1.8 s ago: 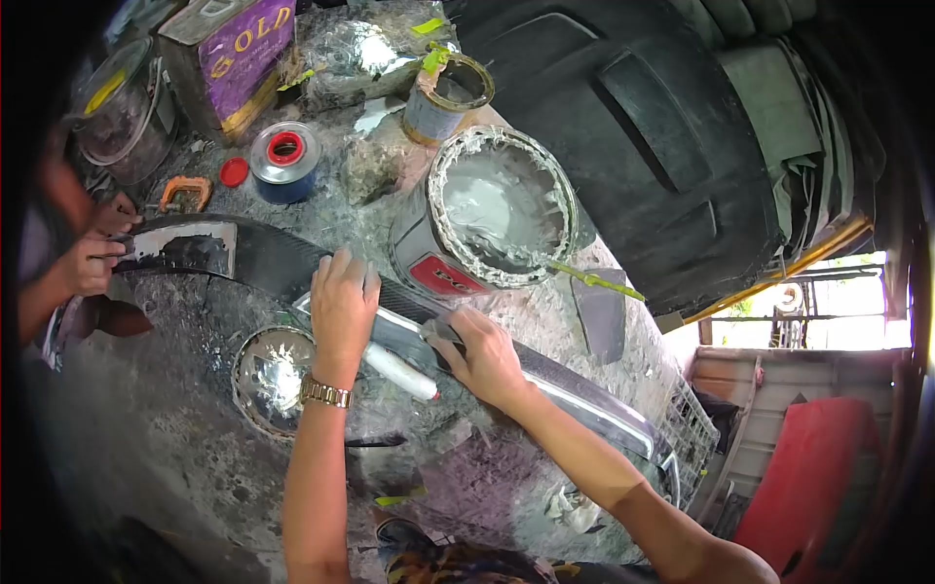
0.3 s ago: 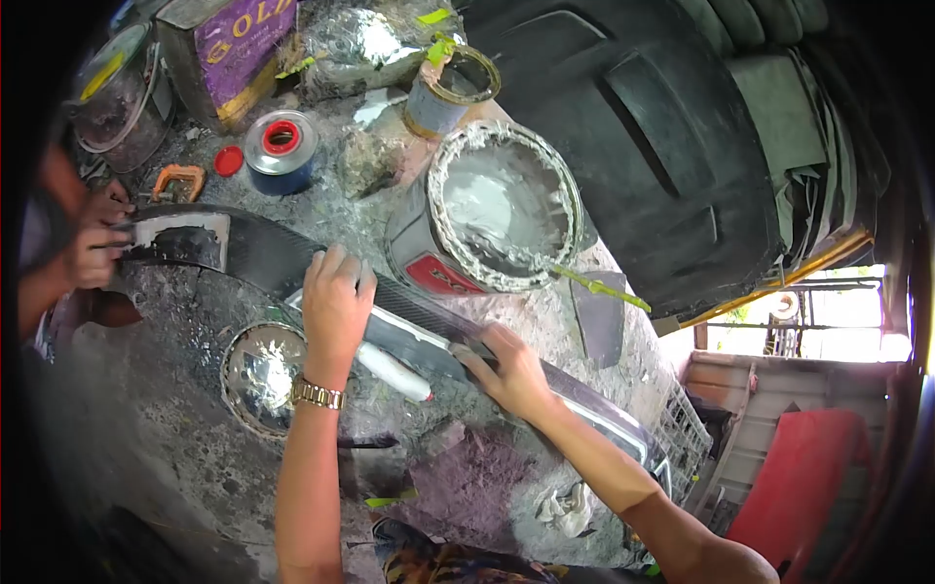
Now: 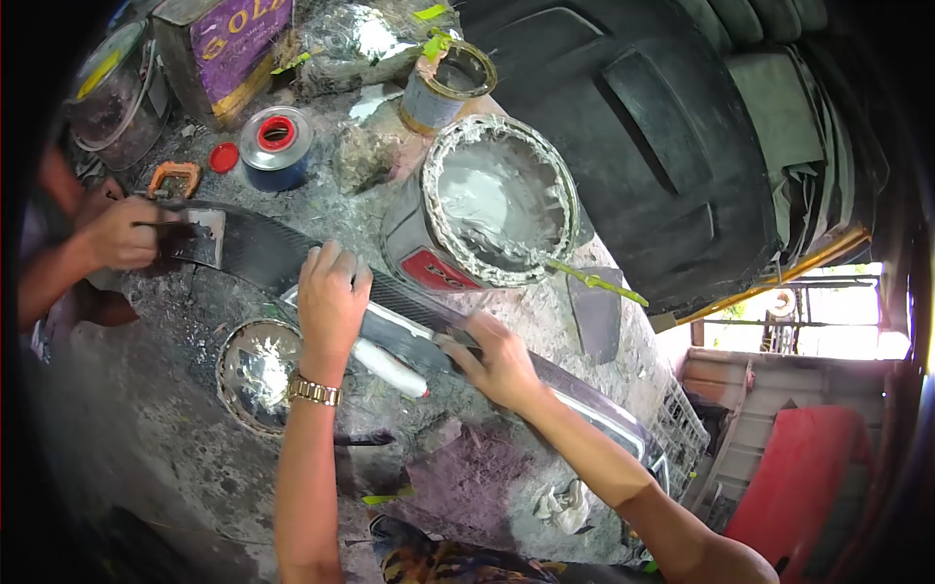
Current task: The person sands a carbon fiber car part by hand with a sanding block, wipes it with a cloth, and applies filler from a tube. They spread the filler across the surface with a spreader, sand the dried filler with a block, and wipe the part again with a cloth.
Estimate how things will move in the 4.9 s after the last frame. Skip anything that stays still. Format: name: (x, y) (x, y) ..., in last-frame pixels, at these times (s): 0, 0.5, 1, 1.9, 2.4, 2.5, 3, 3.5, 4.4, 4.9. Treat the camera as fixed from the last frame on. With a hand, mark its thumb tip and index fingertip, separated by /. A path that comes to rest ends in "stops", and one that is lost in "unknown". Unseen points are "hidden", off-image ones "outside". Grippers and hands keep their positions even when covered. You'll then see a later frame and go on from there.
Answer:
small gray sanding block: (454, 339) (460, 340) (464, 342) (443, 329) (430, 322) (477, 342) (451, 335) (439, 330) (452, 337) (466, 343)
right hand: (449, 346)/(460, 332) (451, 347)/(461, 331) (457, 349)/(466, 330) (438, 341)/(443, 321) (435, 338)/(441, 316) (466, 350)/(470, 329) (450, 345)/(454, 323) (434, 341)/(441, 319) (447, 345)/(450, 322) (451, 346)/(454, 327)

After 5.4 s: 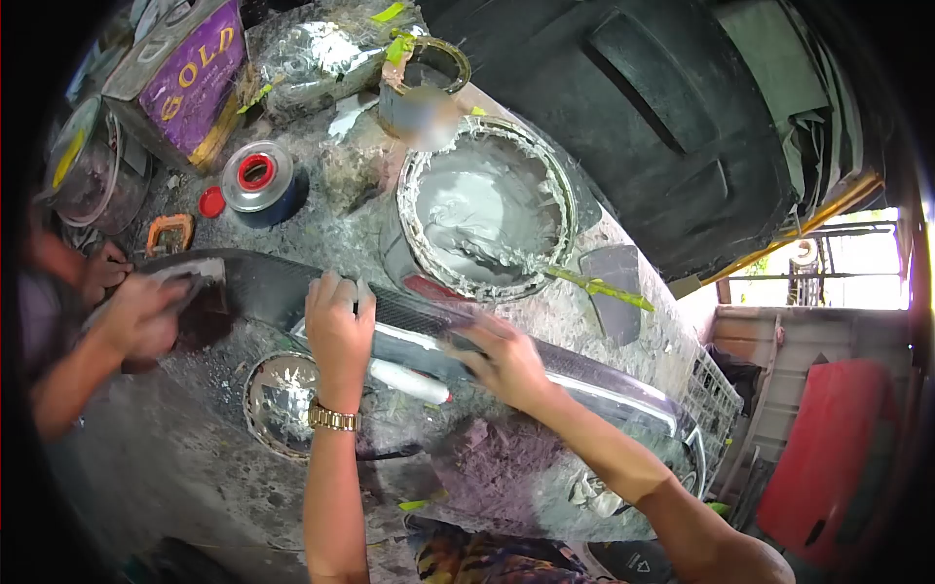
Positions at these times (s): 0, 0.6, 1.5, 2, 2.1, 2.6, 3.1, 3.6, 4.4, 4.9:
small gray sanding block: (456, 343) (421, 342) (681, 387) (583, 382) (551, 372) (427, 342) (379, 331) (468, 355) (476, 356) (437, 340)
left hand: (363, 282)/(354, 296) (367, 279)/(352, 296) (624, 461)/(626, 419) (422, 381)/(407, 325) (359, 358)/(330, 306) (336, 340)/(301, 303) (337, 340)/(298, 300) (332, 341)/(294, 289) (332, 336)/(290, 283) (338, 338)/(304, 307)
right hand: (459, 354)/(459, 332) (420, 353)/(422, 330) (671, 391)/(670, 378) (573, 387)/(572, 369) (542, 381)/(544, 359) (434, 355)/(430, 326) (393, 345)/(380, 315) (471, 361)/(457, 339) (481, 366)/(471, 348) (448, 355)/(435, 336)

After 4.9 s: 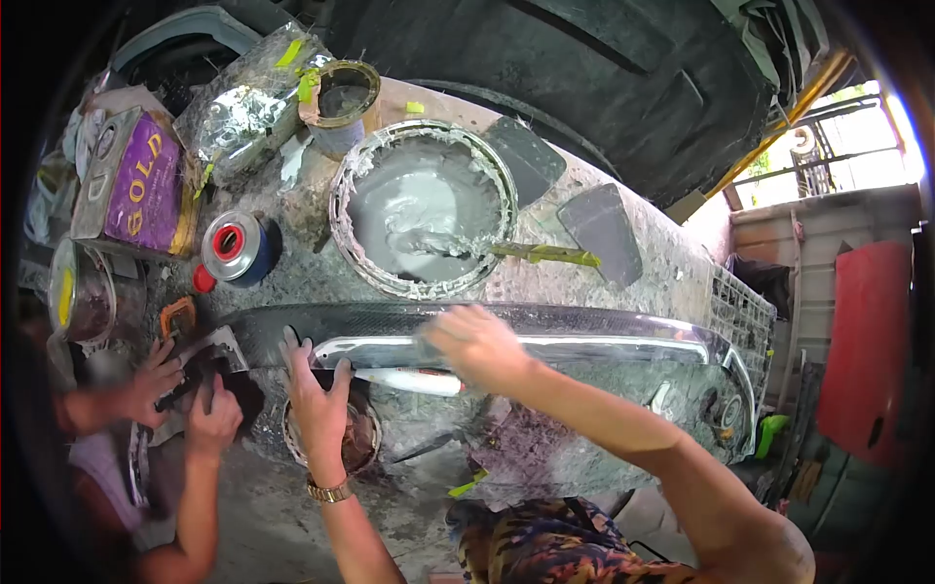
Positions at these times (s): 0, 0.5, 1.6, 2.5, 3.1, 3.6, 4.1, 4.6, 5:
small gray sanding block: (430, 336) (465, 335) (738, 363) (721, 361) (711, 357) (694, 358) (644, 374) (545, 345) (495, 333)
left hand: (344, 360)/(308, 341) (339, 359)/(298, 329) (687, 406)/(681, 370) (549, 365)/(549, 335) (505, 374)/(491, 332) (533, 332)/(524, 323) (450, 337)/(446, 326) (358, 338)/(351, 324) (330, 340)/(322, 333)
right hand: (445, 346)/(427, 333) (482, 350)/(466, 336) (730, 365)/(735, 351) (712, 365)/(718, 351) (702, 360)/(708, 347) (684, 365)/(689, 347) (635, 380)/(642, 362) (538, 355)/(541, 334) (491, 340)/(490, 316)

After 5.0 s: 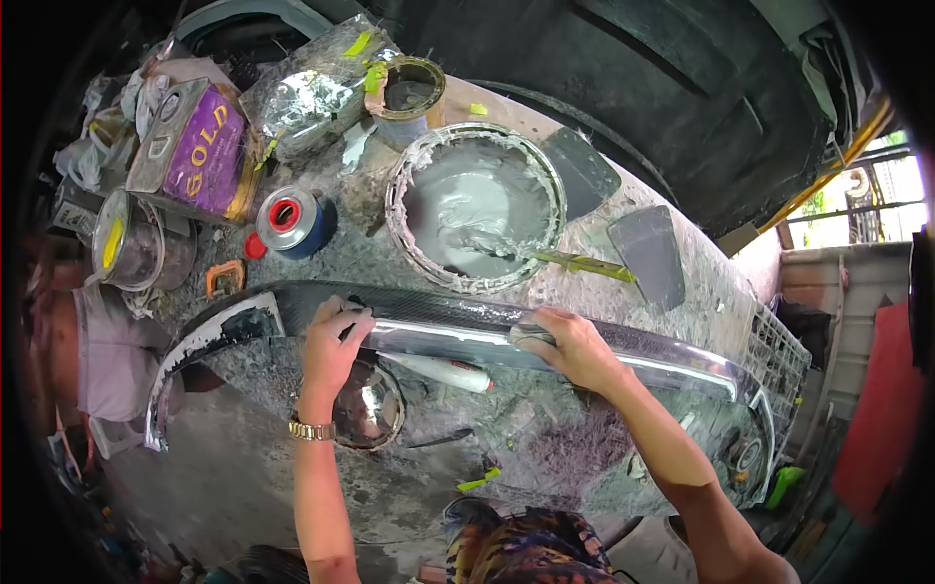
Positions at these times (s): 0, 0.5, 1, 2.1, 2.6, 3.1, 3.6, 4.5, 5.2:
small gray sanding block: (530, 337) (484, 333) (541, 292) (481, 330) (481, 332) (414, 320) (426, 320) (427, 319) (379, 315)
large open putty can with red label: (475, 209) (475, 209) (468, 213) (461, 188) stops
left hand: (370, 320)/(364, 313) (369, 322)/(367, 312) (482, 301)/(433, 224) (349, 276)/(345, 276) (352, 274)/(346, 283) stops
right hand: (526, 343)/(528, 320) (492, 343)/(481, 318) (541, 295)/(535, 265) (478, 340)/(482, 320) (470, 340)/(474, 322) (416, 332)/(417, 313) (432, 333)/(432, 316) (422, 330)/(424, 314) (379, 326)/(381, 311)

